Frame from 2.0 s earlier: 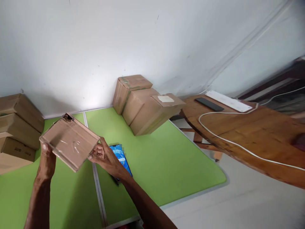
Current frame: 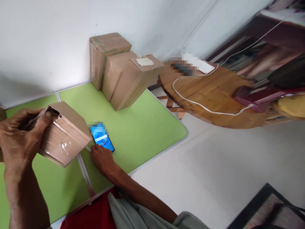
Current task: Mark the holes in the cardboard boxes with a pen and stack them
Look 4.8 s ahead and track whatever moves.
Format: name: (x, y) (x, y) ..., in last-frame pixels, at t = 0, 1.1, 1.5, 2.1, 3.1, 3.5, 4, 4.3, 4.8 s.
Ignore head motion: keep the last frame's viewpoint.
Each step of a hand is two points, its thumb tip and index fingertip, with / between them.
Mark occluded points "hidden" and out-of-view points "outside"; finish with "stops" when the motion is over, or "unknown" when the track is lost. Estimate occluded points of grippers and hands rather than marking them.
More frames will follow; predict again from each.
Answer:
cardboard box with shiny clear tape: (64, 134) (69, 144) (68, 141) (65, 138) (57, 139) (64, 140) (59, 149) (56, 151) (56, 145)
black and clear pen: hidden (103, 123) (114, 121) (86, 109) (80, 116) stops
smartphone with blue lock screen: (102, 139) (102, 139) (102, 139) (102, 139) (100, 140) (101, 142) (77, 147) (73, 147) (83, 145)
left hand: (51, 114)/(46, 110) (73, 126)/(65, 113) (71, 125)/(61, 114) (66, 128)/(56, 115) (47, 126)/(43, 117) (56, 129)/(50, 118) (54, 117)/(59, 125) (55, 117)/(61, 127) (52, 112)/(57, 116)
right hand: (95, 153)/(92, 153) (80, 123)/(77, 125) (88, 121)/(86, 128) (85, 114)/(88, 117) (96, 144)/(105, 132) (98, 148)/(101, 145) (86, 166)/(77, 138) (78, 169)/(71, 139) (89, 173)/(75, 140)

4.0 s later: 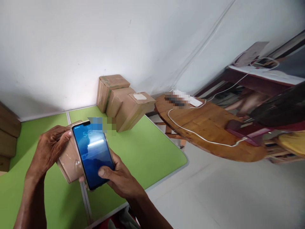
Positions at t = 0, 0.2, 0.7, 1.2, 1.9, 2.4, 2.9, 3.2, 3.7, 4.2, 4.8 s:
cardboard box with shiny clear tape: (70, 159) (68, 159) (71, 152) (74, 149) (71, 157) (118, 150) (178, 141) (159, 125) (141, 129) stops
flat cardboard box with white label and round hole: (4, 164) (4, 164) (4, 164) (4, 164) (4, 164) (4, 164) (4, 164) (4, 164) (4, 164) (4, 164) (33, 168)
smartphone with blue lock screen: (93, 154) (89, 152) (99, 149) (112, 166) (107, 170) (109, 172) stops
left hand: (74, 130)/(74, 137) (75, 131)/(75, 139) (73, 127)/(72, 130) (66, 128)/(65, 131) (51, 153)/(54, 139) unknown
right hand: (97, 171)/(88, 150) (90, 174)/(82, 151) (99, 177)/(86, 151) (116, 160)/(114, 170) (111, 168)/(112, 169) unknown

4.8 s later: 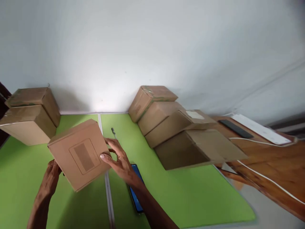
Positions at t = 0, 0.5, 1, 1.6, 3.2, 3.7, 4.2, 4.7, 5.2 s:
flat cardboard box with white label and round hole: (80, 155) (114, 166) (100, 149) (119, 171) hidden (128, 180) (123, 175) (123, 179) (108, 176)
black and clear pen: (115, 135) (115, 135) (115, 135) (115, 135) (119, 135) (138, 165) (150, 166) (163, 146) (117, 140)
left hand: (62, 156)/(65, 168) (81, 157)/(75, 137) (68, 150)/(72, 151) (99, 154)/(87, 147) unknown
right hand: (100, 154)/(99, 138) (132, 147)/(108, 155) (106, 165)/(108, 154) (105, 157)/(119, 140) (120, 139)/(120, 140) (116, 161)/(113, 157) (123, 162)/(123, 165) (135, 141)/(131, 144) (117, 146)/(117, 147)

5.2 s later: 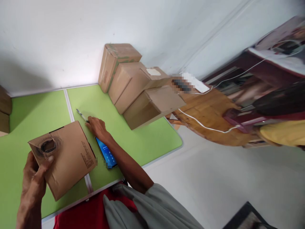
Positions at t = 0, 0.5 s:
right hand: (86, 124)/(87, 124) (103, 161)/(112, 150)

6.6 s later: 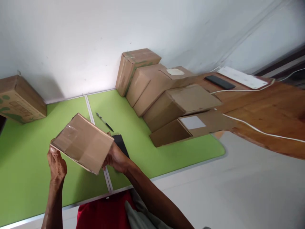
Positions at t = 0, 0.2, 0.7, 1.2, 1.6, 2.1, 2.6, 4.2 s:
plain cardboard box with small corner hole: (82, 143) (79, 138) (79, 141) (72, 148) (79, 147) (80, 145) (81, 146) (81, 144)
black and clear pen: (105, 122) (105, 122) (105, 122) (105, 122) (105, 122) (118, 112) (114, 130) (131, 132)
left hand: (53, 147)/(67, 143) (55, 144)/(62, 151) (62, 140)/(58, 156) unknown
right hand: (103, 131)/(87, 148) (107, 131)/(89, 141) (91, 146)/(96, 128) (72, 152)/(86, 125) (95, 125)/(98, 120) (109, 117)/(108, 120) (93, 131)/(89, 130) (114, 162)/(125, 153)

